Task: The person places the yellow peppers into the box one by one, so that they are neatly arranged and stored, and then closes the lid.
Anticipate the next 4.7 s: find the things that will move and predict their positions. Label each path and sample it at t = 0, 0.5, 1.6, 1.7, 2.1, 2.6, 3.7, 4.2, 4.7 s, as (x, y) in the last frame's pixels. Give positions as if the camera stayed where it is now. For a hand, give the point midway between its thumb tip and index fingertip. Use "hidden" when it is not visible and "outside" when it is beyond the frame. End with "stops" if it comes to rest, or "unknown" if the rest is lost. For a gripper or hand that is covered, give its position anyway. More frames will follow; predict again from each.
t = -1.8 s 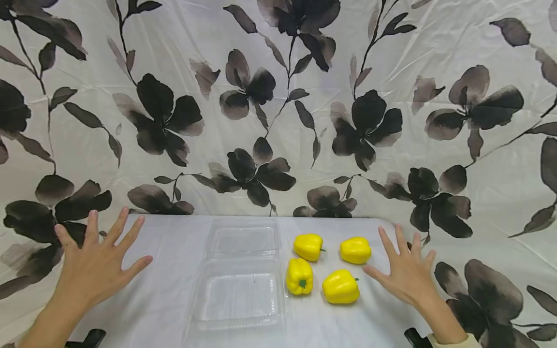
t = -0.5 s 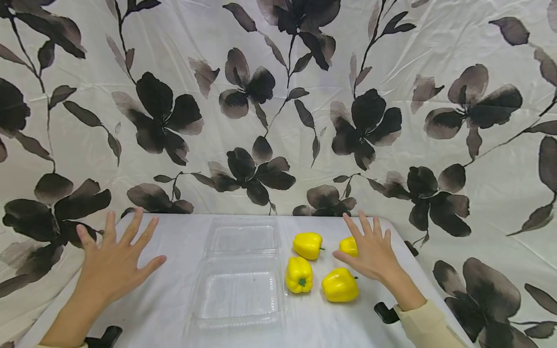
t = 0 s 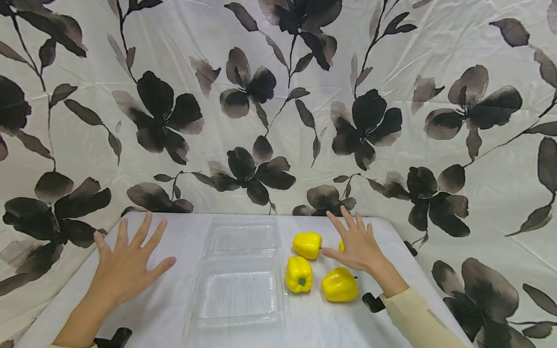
left hand: (166, 237) (176, 241) (185, 254) (186, 256) (190, 265) (193, 277) (192, 290) stops
right hand: (317, 230) (305, 230) (292, 227) (292, 227) (291, 230) (291, 234) (294, 243) stops

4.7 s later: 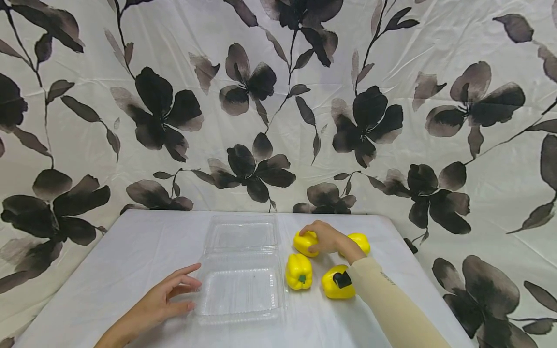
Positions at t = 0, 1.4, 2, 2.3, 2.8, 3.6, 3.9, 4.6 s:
yellow bell pepper: (306, 244) (291, 241) (277, 245) (272, 247) (259, 252) (243, 263) (239, 265) (231, 268)
right hand: (296, 243) (282, 241) (267, 245) (263, 248) (251, 253) (234, 263) (231, 264) (223, 266)

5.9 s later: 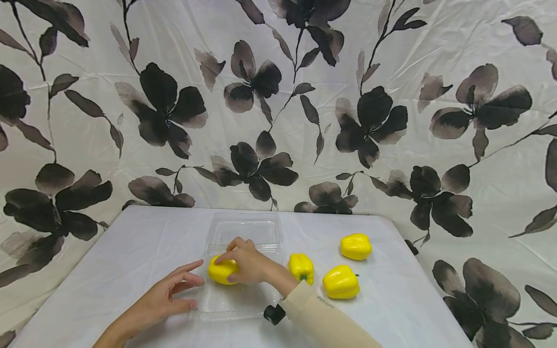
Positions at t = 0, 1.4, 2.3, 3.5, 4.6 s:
right hand: (216, 269) (213, 270) (241, 257) (281, 251) (281, 262)

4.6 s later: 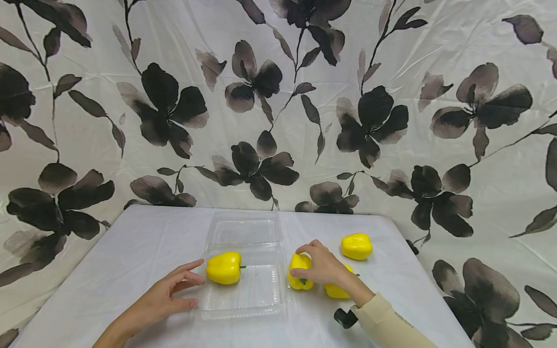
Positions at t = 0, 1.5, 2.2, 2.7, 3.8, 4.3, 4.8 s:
yellow bell pepper: (301, 272) (296, 270) (298, 259) (286, 259) (245, 276) (235, 280) (228, 283)
right hand: (285, 261) (286, 266) (291, 255) (278, 257) (241, 273) (232, 278) (224, 280)

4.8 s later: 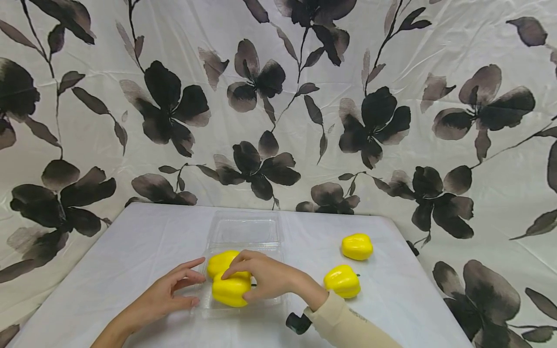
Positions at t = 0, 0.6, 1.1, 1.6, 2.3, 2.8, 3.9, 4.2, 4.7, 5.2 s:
yellow bell pepper: (231, 289) (228, 291) (225, 292) stops
right hand: (227, 285) (224, 287) (221, 289) (219, 292) (216, 295) (216, 294) (214, 294) (216, 293) (224, 290) (256, 272)

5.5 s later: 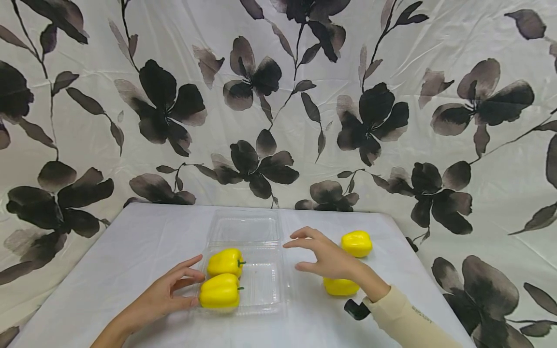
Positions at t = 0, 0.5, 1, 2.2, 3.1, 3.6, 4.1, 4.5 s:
yellow bell pepper: (356, 244) (356, 244) (356, 244) (356, 243) (354, 242) (343, 236) (327, 234) (313, 238)
right hand: (283, 255) (324, 237) (337, 234) (345, 243) (343, 240) (332, 235) (316, 236) (303, 240)

